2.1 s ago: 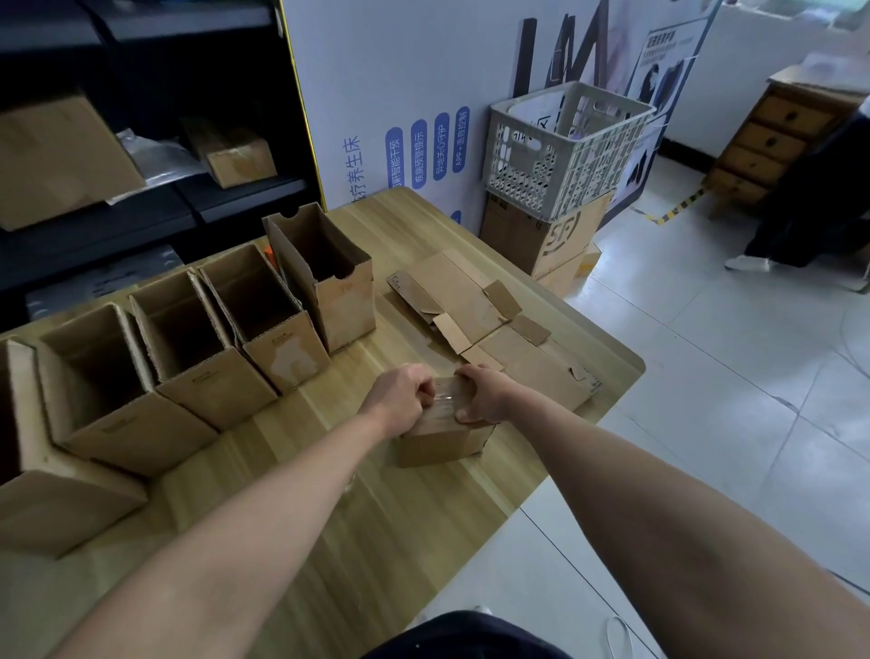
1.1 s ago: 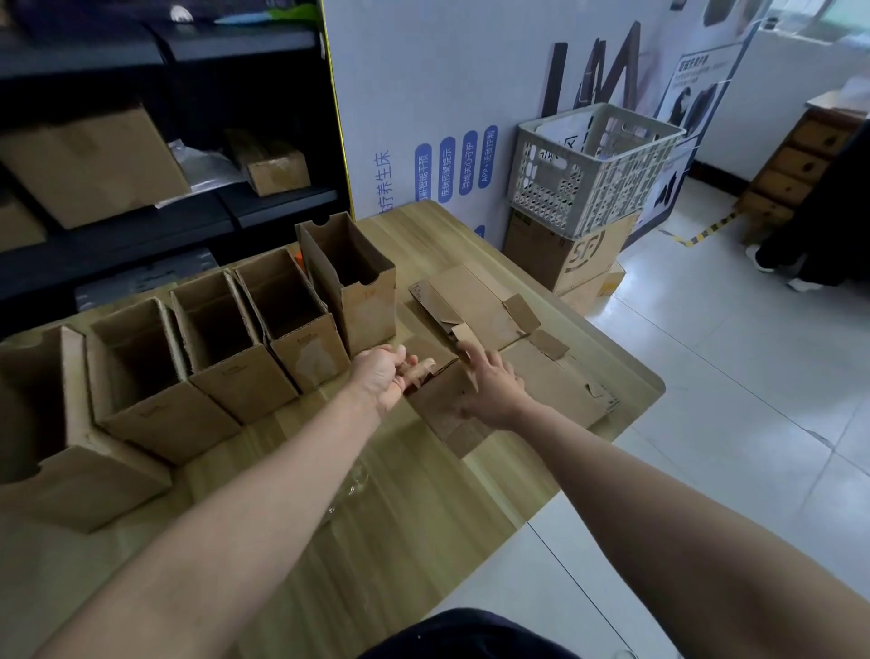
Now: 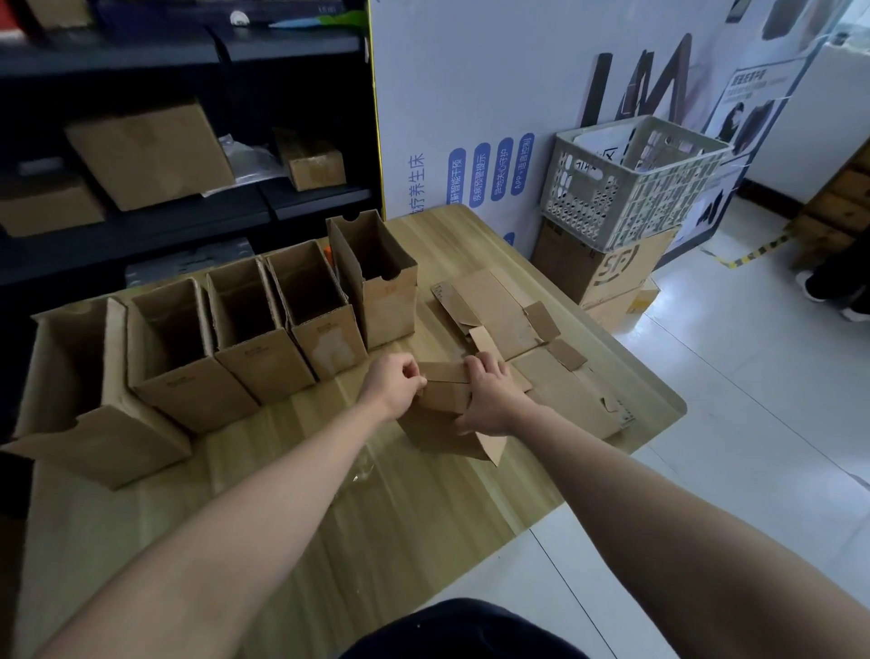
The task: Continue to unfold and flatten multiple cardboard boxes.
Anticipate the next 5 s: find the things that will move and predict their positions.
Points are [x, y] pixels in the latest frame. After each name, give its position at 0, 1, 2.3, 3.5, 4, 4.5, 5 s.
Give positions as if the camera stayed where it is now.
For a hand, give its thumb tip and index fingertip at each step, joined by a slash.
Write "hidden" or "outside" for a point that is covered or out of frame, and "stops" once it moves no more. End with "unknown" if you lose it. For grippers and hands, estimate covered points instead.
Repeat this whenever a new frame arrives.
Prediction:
small brown cardboard box: [449, 412] [436, 367] [392, 435] [438, 419] [434, 418] [444, 367] [440, 358]
strip of clear tape: [427, 382] [349, 459] [330, 470] hidden hidden hidden hidden
left hand: [423, 377]/[416, 385] [334, 450]/[344, 446] [299, 438]/[291, 420] [413, 377]/[396, 378] [426, 402]/[403, 390] [418, 357]/[416, 359] [389, 302]/[406, 317]
right hand: [450, 427]/[462, 358] [453, 388]/[461, 327] [405, 458]/[409, 390] [461, 380]/[458, 395] [465, 376]/[460, 382] [439, 364]/[492, 355] [474, 386]/[475, 348]

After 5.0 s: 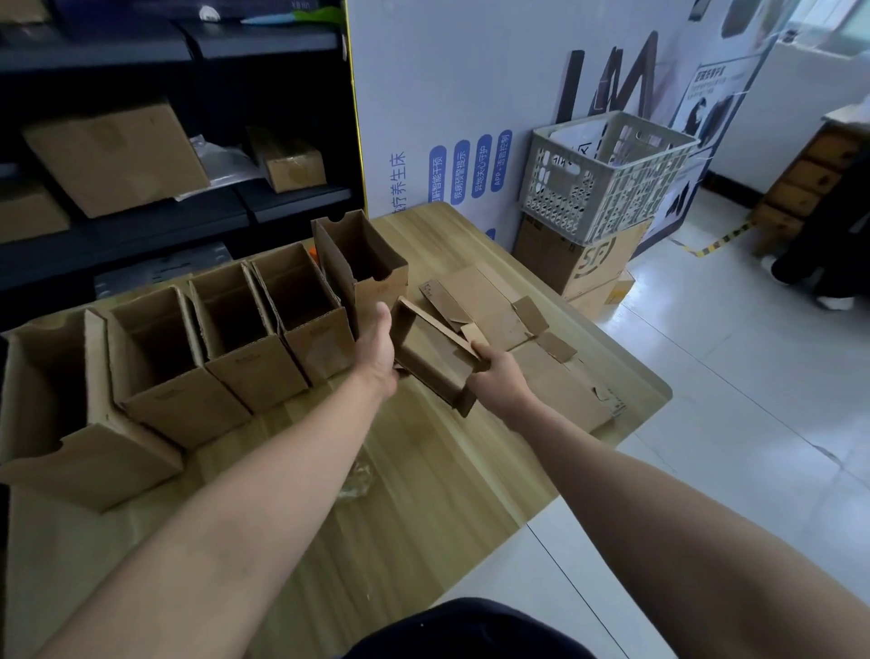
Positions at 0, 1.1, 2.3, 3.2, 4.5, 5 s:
small brown cardboard box: [438, 356] [479, 432] [495, 360] [596, 360] [552, 362] [552, 362]
tall cardboard box with notched flaps: [362, 269] [362, 269] [362, 269] [362, 269] [393, 286] [461, 342]
left hand: [385, 303]/[401, 316] [445, 420]/[422, 403] [455, 402]/[425, 398] [533, 400]/[515, 397] [365, 315]/[352, 292] [420, 309]/[406, 281]
right hand: [474, 382]/[472, 344] [491, 383]/[512, 372] [498, 368]/[510, 361] [570, 386]/[573, 367] [407, 249]/[399, 251] [509, 283]/[509, 282]

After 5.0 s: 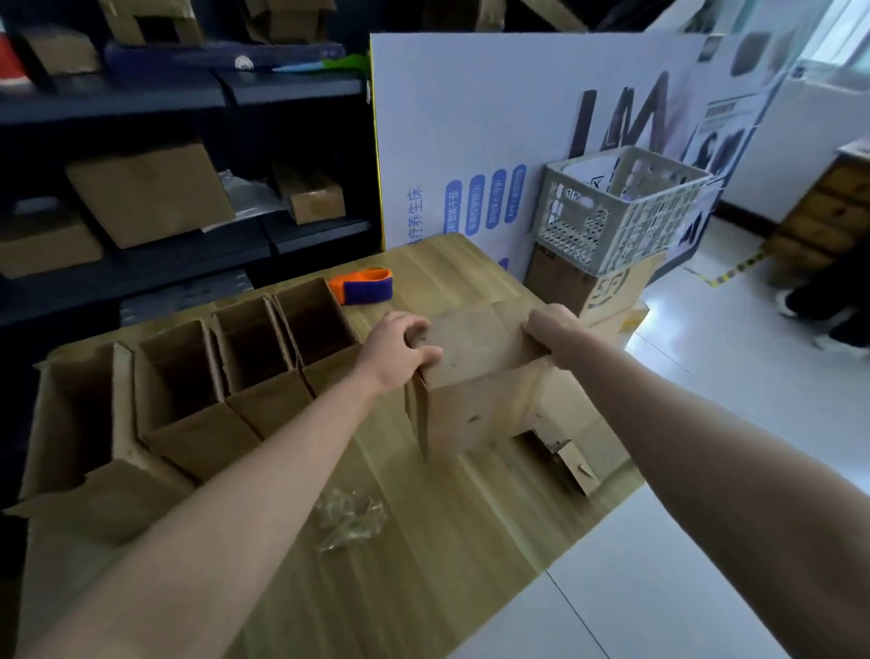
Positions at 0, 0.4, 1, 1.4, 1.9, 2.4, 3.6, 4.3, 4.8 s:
tall cardboard box with notched flaps: [478, 380] [463, 432] [459, 443] [462, 444] [461, 445] [460, 433] [445, 397] [465, 409] [465, 412]
strip of clear tape: hidden hidden hidden [417, 415] [423, 396] [411, 379] [408, 364] [388, 352] [407, 357]
left hand: [440, 350]/[426, 321] [422, 397]/[416, 374] [416, 399]/[408, 392] [401, 400]/[410, 408] [439, 416]/[435, 395] [407, 350]/[407, 353] [418, 384]/[397, 351] [375, 343]/[384, 337] [398, 349]/[407, 362]
right hand: [528, 324]/[528, 324] [493, 389]/[522, 359] [442, 449]/[460, 367] [444, 450]/[461, 373] [443, 450]/[461, 371] [445, 445]/[462, 342] [448, 396]/[474, 339] [475, 429]/[490, 351] [481, 425]/[492, 344]

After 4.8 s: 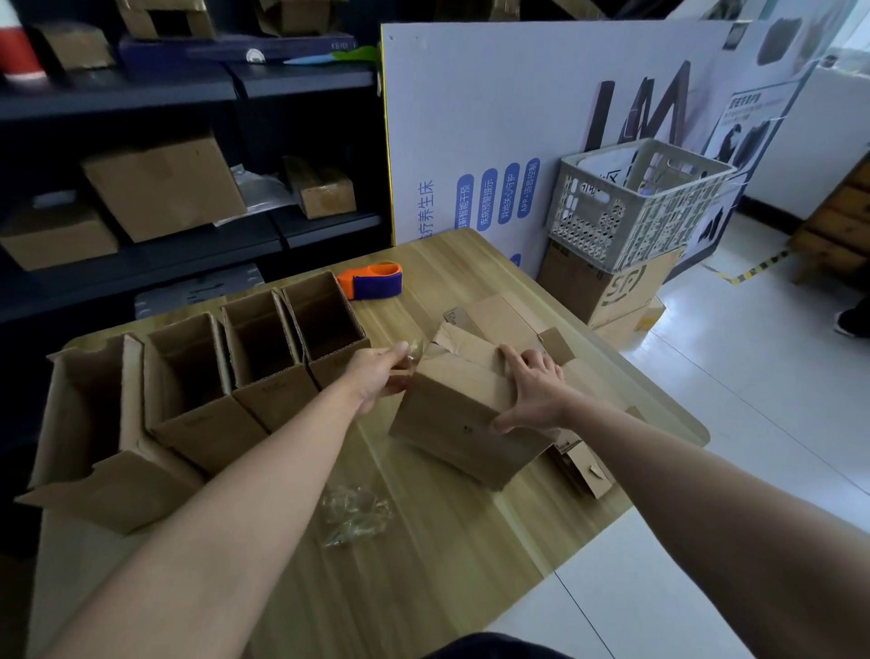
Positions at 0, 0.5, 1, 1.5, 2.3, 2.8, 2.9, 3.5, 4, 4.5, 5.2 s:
tall cardboard box with notched flaps: [473, 410] [495, 413] [502, 385] [483, 404] [473, 408] [476, 399] [474, 396] [464, 406] [465, 406] [467, 384] [472, 343]
strip of clear tape: [413, 353] [441, 360] [379, 444] [382, 521] [382, 520] [382, 520] [382, 520] [382, 520] [382, 520] hidden hidden
left hand: [405, 345]/[414, 359] [438, 368]/[427, 353] [348, 430]/[357, 427] [346, 510]/[357, 514] [452, 341]/[428, 331] [447, 351]/[402, 334] [441, 353]/[401, 339] [434, 381]/[400, 363] [433, 385]/[418, 389] [437, 374]/[403, 374] [406, 311]/[406, 301]
right hand: [488, 425]/[501, 341] [479, 411]/[494, 317] [502, 378]/[532, 295] [479, 398]/[506, 312] [465, 378]/[487, 334] [498, 372]/[494, 381] [500, 358]/[503, 384] [490, 356]/[545, 347] [503, 390]/[542, 365] [541, 351]/[522, 352] [524, 343]/[527, 363]

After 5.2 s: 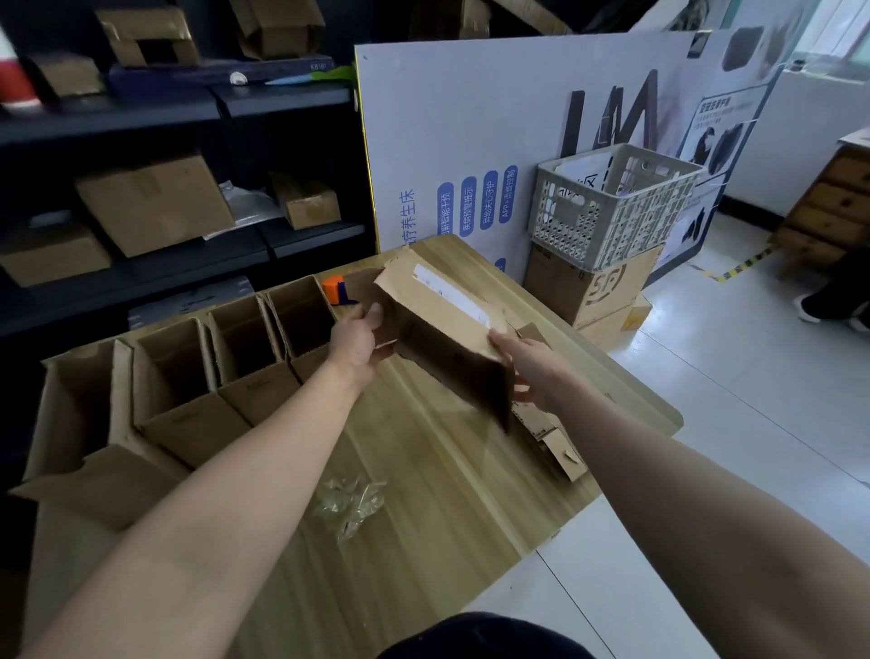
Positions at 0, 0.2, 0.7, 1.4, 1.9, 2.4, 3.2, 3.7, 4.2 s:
tall cardboard box with notched flaps: [442, 333] [438, 328] [464, 351] [480, 368] [454, 361] [469, 357] [482, 390] [466, 443] [490, 444]
left hand: [378, 305]/[379, 296] [368, 307]/[372, 296] [428, 314]/[433, 298] [457, 381]/[498, 367] [369, 341]/[355, 358] [459, 336]/[470, 345] [440, 375]/[403, 378] [405, 439]/[382, 434] [443, 452]/[405, 445]
right hand: [489, 331]/[496, 351] [500, 317]/[521, 349] [495, 314]/[489, 352] [490, 355]/[495, 364] [515, 367]/[522, 369] [483, 303]/[455, 341] [508, 325]/[518, 338] [508, 438]/[514, 438] [527, 429]/[526, 426]

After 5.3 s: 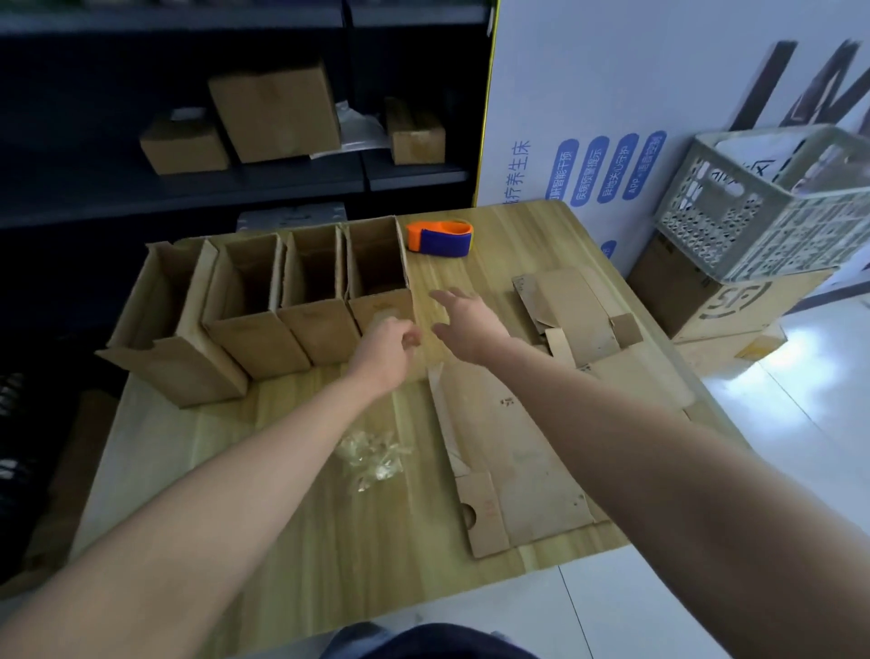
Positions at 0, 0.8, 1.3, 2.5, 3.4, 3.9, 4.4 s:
brown cardboard box with torn label patch: [379, 279] [403, 266] [522, 375] [521, 416] stops
left hand: [409, 343]/[419, 332] [352, 291]/[339, 251] [493, 345]/[491, 312] [476, 358]/[472, 361] [478, 354]/[472, 358] [472, 352]/[468, 365] [479, 352]/[480, 360]
right hand: [438, 322]/[432, 284] [434, 233]/[435, 225] [600, 339]/[590, 341] [527, 409]/[551, 339] stops

